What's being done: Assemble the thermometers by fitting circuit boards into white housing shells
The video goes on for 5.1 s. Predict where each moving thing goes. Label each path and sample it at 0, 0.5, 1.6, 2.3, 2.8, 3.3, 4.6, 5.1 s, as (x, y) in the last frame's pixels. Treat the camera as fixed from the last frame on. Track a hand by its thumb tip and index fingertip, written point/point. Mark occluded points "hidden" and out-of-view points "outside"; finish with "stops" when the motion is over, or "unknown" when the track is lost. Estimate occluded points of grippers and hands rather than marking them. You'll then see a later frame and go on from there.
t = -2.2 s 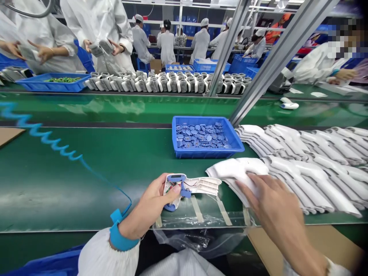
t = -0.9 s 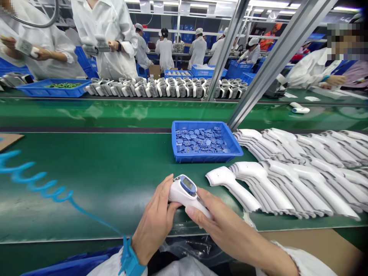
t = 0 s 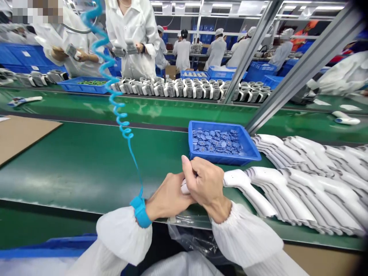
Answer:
thermometer half with circuit board: (186, 185) (188, 176) (178, 169) (177, 159) (187, 162) (193, 164) (187, 185) (143, 147)
white housing shell: (185, 189) (187, 180) (179, 173) (178, 163) (189, 165) (194, 167) (187, 188) (143, 145)
small blue battery cap: hidden hidden hidden (206, 145) (211, 157) hidden (208, 200) (164, 147)
left hand: (196, 192)/(197, 190) (196, 186)/(191, 182) (171, 175)/(171, 169) (187, 164)/(183, 161) (196, 169)/(197, 160) (199, 173)/(198, 168) (183, 170)/(178, 174) (140, 134)/(134, 138)
right hand: (186, 158)/(194, 180) (189, 153)/(193, 172) (203, 141)/(201, 139) (205, 143)/(198, 142) (214, 153)/(205, 147) (209, 167)/(202, 160) (190, 191)/(186, 191) (198, 187)/(197, 178)

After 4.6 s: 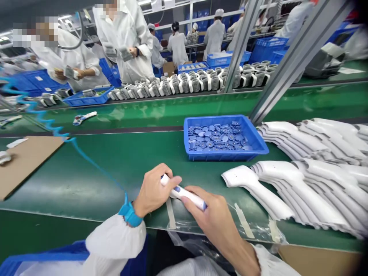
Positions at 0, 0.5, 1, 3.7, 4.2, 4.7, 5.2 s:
thermometer half with circuit board: (183, 190) (130, 155) (234, 101) stops
white housing shell: (183, 194) (130, 153) (235, 99) stops
small blue battery cap: (205, 206) (158, 151) hidden hidden hidden hidden hidden
thermometer half with circuit board: (84, 117) (84, 117) (84, 117) (84, 117) (130, 108) (145, 110) (196, 203)
left hand: (176, 176)/(172, 179) (131, 143)/(126, 147) (144, 127)/(141, 128) (157, 138)/(158, 136) (129, 118)/(124, 118) (136, 122)/(134, 126) (202, 205)/(199, 194)
right hand: (185, 197)/(182, 196) (194, 192)/(196, 181) (194, 189)/(194, 182) unknown

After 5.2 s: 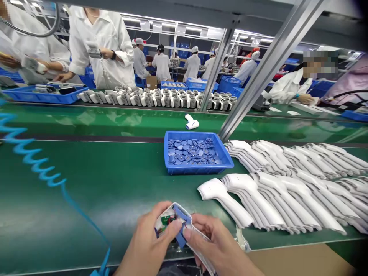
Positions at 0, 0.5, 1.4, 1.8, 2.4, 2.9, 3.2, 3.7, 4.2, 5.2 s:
thermometer half with circuit board: (180, 226) (189, 222) (173, 200) (167, 193) (150, 200) (142, 208) (138, 213) (150, 195) (137, 174) (173, 185)
white housing shell: (223, 195) (223, 195) (222, 194) (178, 210) (152, 208) (151, 210) (151, 212) (152, 199) (141, 178) (172, 188)
left hand: (180, 225)/(177, 212) (178, 218)/(179, 214) (167, 193)/(170, 189) (173, 198)/(174, 193) (165, 213)/(165, 213) (160, 216)/(165, 211) (161, 213)/(162, 204) (153, 204)/(147, 204) (133, 184)/(134, 178) (172, 195)/(173, 187)
right hand: (184, 229)/(180, 239) (196, 215)/(196, 224) (230, 203)/(234, 196) (194, 212)/(188, 199) (146, 183)/(157, 200) (146, 181)/(153, 204) (154, 174)/(160, 200) (170, 154)/(169, 163) unknown

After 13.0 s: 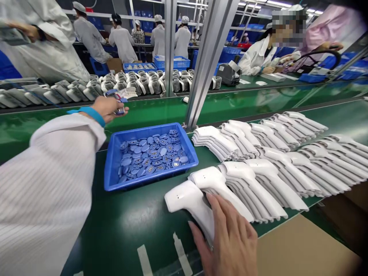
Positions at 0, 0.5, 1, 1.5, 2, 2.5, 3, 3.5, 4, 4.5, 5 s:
thermometer half with circuit board: (121, 98) (107, 269) (120, 270) (122, 273) (97, 275) outside (116, 258) outside outside outside outside
white housing shell: (194, 204) (194, 204) (194, 204) (194, 204) (191, 207) (152, 251) (124, 260) outside outside outside (82, 265)
left hand: (127, 101)/(126, 99) outside/(113, 271) outside/(121, 249) (125, 271)/(123, 249) outside/(106, 260) (81, 275)/(112, 258) outside/(107, 241) outside outside outside/(97, 274) outside/(81, 269)
right hand: (198, 219)/(209, 196) (141, 275)/(133, 263) (149, 253)/(160, 261) (162, 247)/(163, 246) (187, 233)/(199, 207) outside/(160, 246) outside outside (26, 275)/outside (35, 254)/outside (45, 230)/(74, 256)

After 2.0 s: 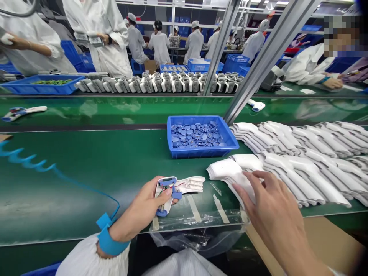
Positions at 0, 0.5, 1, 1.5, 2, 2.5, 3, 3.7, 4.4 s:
thermometer half with circuit board: (177, 189) (170, 193) (186, 185) (184, 194) (173, 192) (162, 191) (161, 181) (140, 182) (150, 171)
white housing shell: (232, 175) (207, 189) (184, 193) (178, 202) (172, 198) (165, 195) (165, 184) (143, 187) (154, 172)
left hand: (178, 187)/(174, 189) (176, 181)/(180, 187) (180, 201)/(177, 177) (181, 210)/(174, 207) (171, 201)/(172, 201) (173, 195)/(175, 190) (172, 189)/(166, 185) (137, 184)/(137, 167) (157, 166)/(156, 165)
right hand: (235, 184)/(241, 174) (217, 197)/(219, 182) (189, 203)/(189, 202) (184, 207)/(179, 198) (156, 169)/(167, 189) (162, 159)/(171, 181) (166, 149)/(171, 171) (187, 132)/(181, 131) (171, 145)/(167, 142)

